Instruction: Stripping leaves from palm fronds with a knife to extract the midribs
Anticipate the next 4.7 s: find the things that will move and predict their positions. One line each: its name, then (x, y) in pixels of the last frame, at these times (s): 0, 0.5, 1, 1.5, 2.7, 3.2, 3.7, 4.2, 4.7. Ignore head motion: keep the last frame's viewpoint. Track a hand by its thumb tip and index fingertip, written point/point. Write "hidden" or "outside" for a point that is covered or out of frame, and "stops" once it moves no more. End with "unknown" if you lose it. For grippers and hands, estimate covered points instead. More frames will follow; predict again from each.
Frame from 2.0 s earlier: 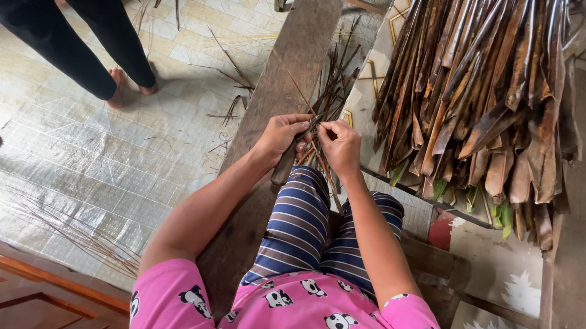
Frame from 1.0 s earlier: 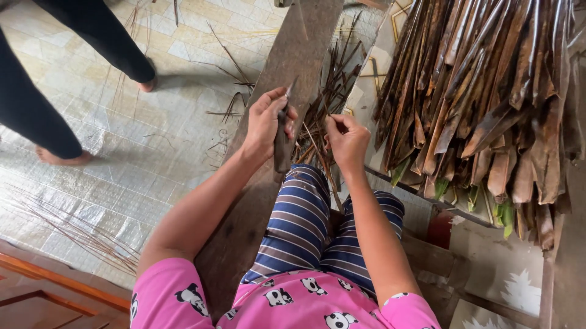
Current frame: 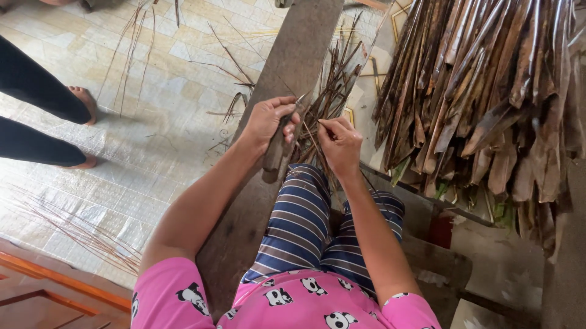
wooden-handled knife: (279, 137) (269, 125) (292, 147) (293, 145) (260, 122) (294, 148) (263, 121) (291, 147) (265, 122)
left hand: (293, 106)/(297, 100) (265, 87)/(267, 79) (307, 121)/(310, 108) (308, 120)/(313, 113) (253, 81)/(249, 68) (308, 123)/(313, 116) (254, 87)/(256, 77) (307, 127)/(311, 120) (256, 88)/(258, 79)
right hand: (320, 124)/(318, 121) (320, 126)/(318, 124) (325, 122)/(325, 121) (324, 126)/(321, 125) (325, 132)/(323, 134) (322, 126)/(322, 124) stops

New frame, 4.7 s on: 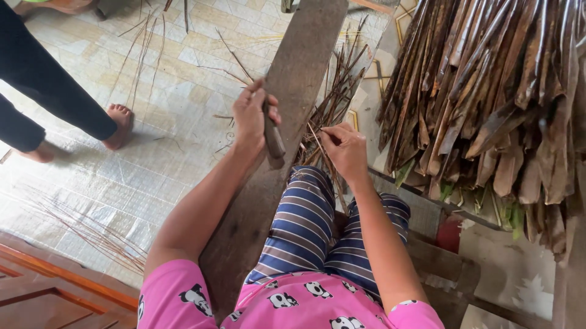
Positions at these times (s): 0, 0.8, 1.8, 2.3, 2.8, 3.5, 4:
wooden-handled knife: (269, 123) (279, 129) (297, 150) (273, 130) (295, 151) (281, 145) (297, 148)
thin palm leaf midrib: (314, 131) (322, 125) (320, 125) (326, 126) (323, 129) (322, 126) (324, 124)
left hand: (261, 90)/(262, 82) (284, 101)/(286, 91) (315, 126)/(316, 123) (274, 94)/(277, 91) (314, 128)/(316, 122) (295, 112)/(296, 108) (312, 119)/(314, 111)

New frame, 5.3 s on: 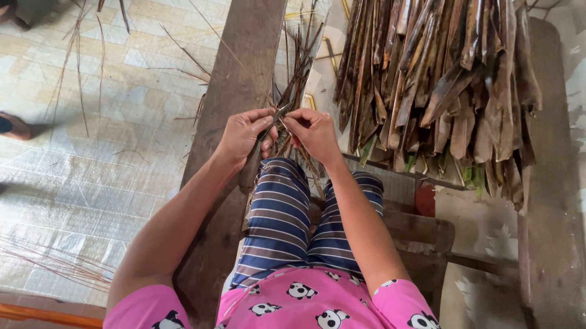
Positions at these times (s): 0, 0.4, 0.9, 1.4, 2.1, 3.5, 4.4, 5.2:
wooden-handled knife: (258, 147) (223, 125) (255, 148) (234, 137) (253, 145) (244, 133) (256, 146) (216, 110)
left hand: (273, 118)/(276, 113) (218, 87)/(218, 78) (270, 117)/(271, 110) (236, 95)/(236, 84) (268, 116)/(271, 109) (241, 97)/(243, 88) (270, 117)/(274, 108) (204, 81)/(199, 65)

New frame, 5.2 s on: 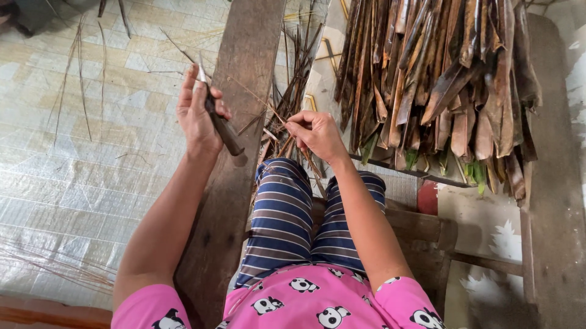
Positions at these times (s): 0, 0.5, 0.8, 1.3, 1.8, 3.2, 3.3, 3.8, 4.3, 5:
wooden-handled knife: (215, 111) (251, 143) (224, 120) (239, 130) (264, 149) (247, 132) (254, 135) (262, 147) (249, 140) (259, 146)
thin palm leaf midrib: (279, 118) (277, 117) (278, 116) (278, 116) (280, 116) (284, 103) (284, 104) (282, 114) (277, 114) (280, 118)
left hand: (202, 83)/(198, 67) (260, 113)/(264, 108) (215, 88)/(211, 75) (239, 98)/(240, 89) (277, 123)/(279, 117) (241, 102)/(239, 94) (253, 105)/(252, 95) (276, 121)/(278, 115) (258, 109)/(262, 104) (272, 118)/(273, 109)
right hand: (288, 126)/(286, 124) (284, 127)/(283, 122) (286, 127)/(285, 121) (286, 129)/(285, 124) (286, 125)/(285, 123) (291, 119)/(291, 118) (290, 118)/(290, 116) (284, 121)/(286, 114) (281, 123)/(281, 117) (285, 120)/(286, 111)

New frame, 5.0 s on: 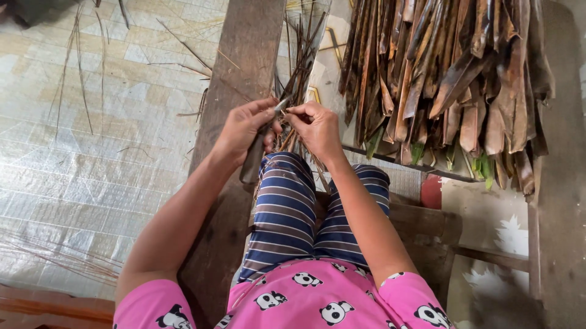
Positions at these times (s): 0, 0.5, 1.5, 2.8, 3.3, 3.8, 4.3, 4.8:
wooden-handled knife: (260, 140) (258, 137) (253, 135) (232, 120) (263, 139) (247, 129) (250, 128) (238, 122)
left hand: (273, 112)/(275, 102) (272, 109)/(275, 104) (263, 105)/(266, 97) (232, 87)/(234, 80) (273, 109)/(276, 100) (249, 96)/(251, 89) (249, 94)/(252, 84) (231, 85)/(231, 74)
right hand: (287, 113)/(288, 104) (285, 116)/(286, 107) (287, 114)/(286, 108) (290, 120)/(287, 118) (286, 115)/(291, 109) stops

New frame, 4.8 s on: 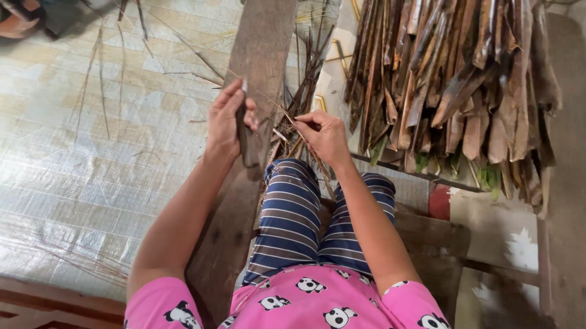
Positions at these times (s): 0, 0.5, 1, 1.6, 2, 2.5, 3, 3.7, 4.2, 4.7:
wooden-handled knife: (246, 128) (254, 131) (258, 140) (257, 133) (272, 143) (274, 146) (264, 137) (272, 147) (268, 142) (273, 144)
thin palm leaf midrib: (289, 118) (289, 111) (283, 123) (292, 108) (289, 126) (293, 129) (287, 126) stops
left hand: (240, 93)/(240, 83) (248, 97)/(255, 93) (267, 104)/(274, 108) (261, 108)/(265, 105) (279, 115)/(281, 106) (287, 123)/(291, 116) (274, 112)/(278, 104) (286, 124)/(291, 116) (279, 117)/(282, 108) (286, 121)/(288, 115)

